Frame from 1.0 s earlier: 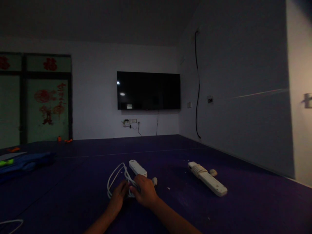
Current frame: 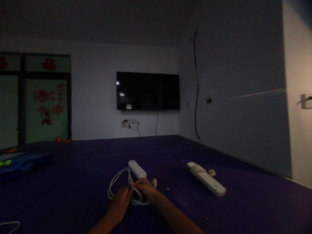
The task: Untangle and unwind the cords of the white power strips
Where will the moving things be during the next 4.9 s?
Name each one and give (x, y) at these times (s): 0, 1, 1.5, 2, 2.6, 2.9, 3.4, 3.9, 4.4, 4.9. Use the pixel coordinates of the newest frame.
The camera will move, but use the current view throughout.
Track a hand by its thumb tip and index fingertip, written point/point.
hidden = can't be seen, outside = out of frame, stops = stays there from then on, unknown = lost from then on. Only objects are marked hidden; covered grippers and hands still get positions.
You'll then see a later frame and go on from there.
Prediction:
left hand: (132, 192)/(135, 185) (137, 195)/(138, 187) (133, 190)/(131, 179) (135, 192)/(134, 178) (135, 190)/(135, 184) stops
right hand: (132, 184)/(132, 192) (130, 186)/(132, 192) (131, 183)/(137, 189) (131, 182)/(135, 189) (137, 177)/(136, 185) (141, 173)/(137, 180) (137, 174)/(136, 184) (134, 177)/(134, 185) stops

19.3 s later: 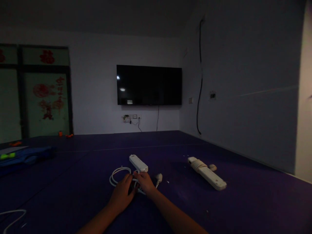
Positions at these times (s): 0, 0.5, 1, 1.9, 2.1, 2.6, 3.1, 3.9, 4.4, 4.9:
left hand: (137, 186)/(136, 180) (137, 186)/(137, 180) (137, 187)/(137, 180) (137, 187)/(137, 180) (137, 187)/(137, 180) (136, 187)/(137, 180) (136, 188)/(136, 180) (137, 187)/(137, 180) (135, 188)/(136, 178) (134, 187)/(135, 186)

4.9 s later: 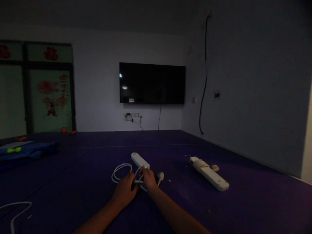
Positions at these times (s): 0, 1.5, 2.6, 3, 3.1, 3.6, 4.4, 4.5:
white power strip cord: (136, 180) (133, 177) (132, 177) (133, 173) stops
left hand: (136, 185)/(137, 183) (132, 180)/(134, 175) (133, 180)/(134, 176) (134, 179)/(134, 176) (135, 180)/(132, 184) (137, 181)/(131, 187) (134, 177)/(133, 180) (134, 177)/(133, 178)
right hand: (143, 165)/(140, 174) (132, 173)/(135, 178) (133, 173)/(133, 177) (138, 169)/(136, 173) (140, 167)/(137, 172) (143, 163)/(141, 172) (139, 169)/(138, 170) (139, 170)/(138, 170)

